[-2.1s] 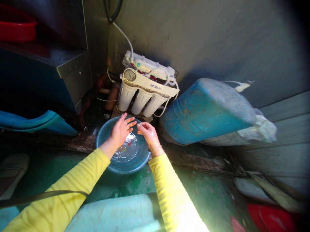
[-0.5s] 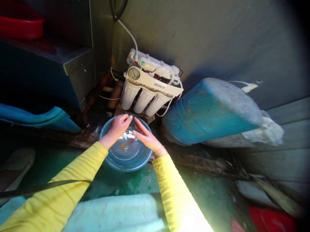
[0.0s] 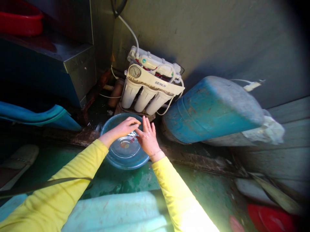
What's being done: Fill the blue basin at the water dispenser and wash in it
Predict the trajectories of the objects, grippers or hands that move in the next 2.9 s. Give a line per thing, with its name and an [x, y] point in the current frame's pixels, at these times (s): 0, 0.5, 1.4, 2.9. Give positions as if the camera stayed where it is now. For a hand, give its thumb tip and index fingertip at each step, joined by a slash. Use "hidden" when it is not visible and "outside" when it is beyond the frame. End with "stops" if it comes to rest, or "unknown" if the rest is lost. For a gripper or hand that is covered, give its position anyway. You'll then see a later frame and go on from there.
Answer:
left hand: [140, 127]/[142, 126] [145, 134]/[145, 135] [143, 145]/[138, 150] [148, 154]/[146, 155]
right hand: [140, 136]/[135, 125] [140, 137]/[137, 126] [119, 157]/[125, 155] [129, 162]/[130, 163]

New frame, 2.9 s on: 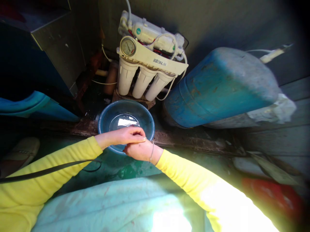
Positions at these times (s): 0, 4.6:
left hand: [146, 140]/[144, 141] [130, 112]/[133, 113]
right hand: [127, 149]/[129, 149] [111, 119]/[111, 124]

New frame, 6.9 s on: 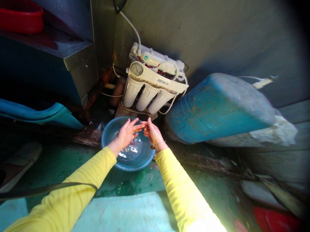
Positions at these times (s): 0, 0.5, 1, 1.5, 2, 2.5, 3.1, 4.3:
left hand: [130, 119]/[139, 119] [128, 117]/[138, 118] [127, 116]/[137, 117] [127, 118]/[137, 118] [125, 117]/[133, 116] [131, 117]/[137, 114] [132, 117]/[136, 110] [146, 132]/[144, 116]
right hand: [148, 119]/[141, 124] [142, 125]/[139, 121] [142, 123]/[141, 122] [146, 121]/[145, 125] [143, 123]/[141, 119] [146, 121]/[142, 125] [143, 122]/[140, 120] [149, 120]/[145, 124]

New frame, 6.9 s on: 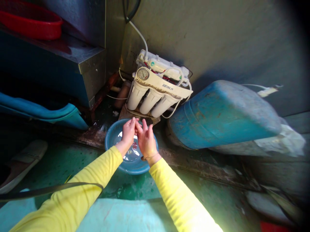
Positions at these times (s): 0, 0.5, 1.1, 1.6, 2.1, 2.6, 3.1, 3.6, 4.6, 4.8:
left hand: [135, 118]/[139, 120] [145, 122]/[144, 124] [147, 125]/[147, 125] [146, 126]/[147, 127] [145, 118]/[143, 122] [143, 119]/[144, 121] [141, 122]/[141, 123] [139, 121]/[139, 121] [151, 134]/[153, 134] [151, 133]/[153, 134]
right hand: [152, 124]/[142, 119] [163, 123]/[151, 117] [163, 124]/[151, 119] [166, 121]/[153, 116] [148, 129]/[139, 135] [149, 128]/[140, 135] [143, 133]/[140, 137] [142, 135]/[138, 135] [145, 135]/[143, 127] [146, 134]/[145, 129]

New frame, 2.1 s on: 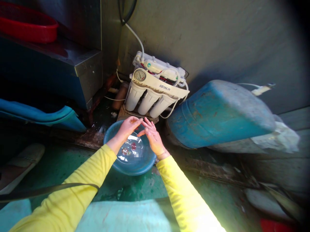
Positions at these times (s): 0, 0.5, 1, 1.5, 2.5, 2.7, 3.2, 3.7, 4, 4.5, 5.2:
left hand: [142, 118]/[140, 122] [141, 120]/[141, 121] [139, 123]/[139, 124] [137, 122]/[137, 122] [148, 134]/[151, 135] [148, 134]/[150, 135] [146, 133]/[147, 134] [144, 123]/[142, 123] [142, 123]/[138, 116] [148, 129]/[146, 125] [149, 130]/[147, 125]
right hand: [145, 129]/[137, 136] [146, 129]/[137, 135] [140, 134]/[138, 138] [140, 136]/[136, 135] [143, 136]/[141, 128] [144, 135]/[143, 130] [145, 133]/[143, 132] [142, 136]/[138, 131] [133, 140]/[133, 142] [138, 139]/[140, 148] [136, 140]/[138, 146]

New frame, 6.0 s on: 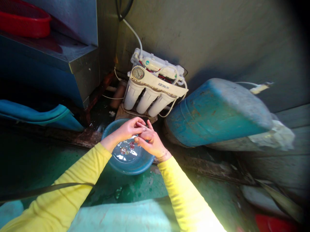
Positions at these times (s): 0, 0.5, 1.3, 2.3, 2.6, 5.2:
left hand: [146, 130]/[145, 127] [147, 129]/[143, 126] [145, 129]/[145, 130] [138, 117]/[136, 123] [142, 123]/[140, 126] [119, 129]/[122, 129]
right hand: [135, 139]/[138, 146] [134, 141]/[137, 146] [133, 141]/[138, 145] [137, 135]/[137, 143] [132, 141]/[134, 145] [117, 133]/[114, 131]

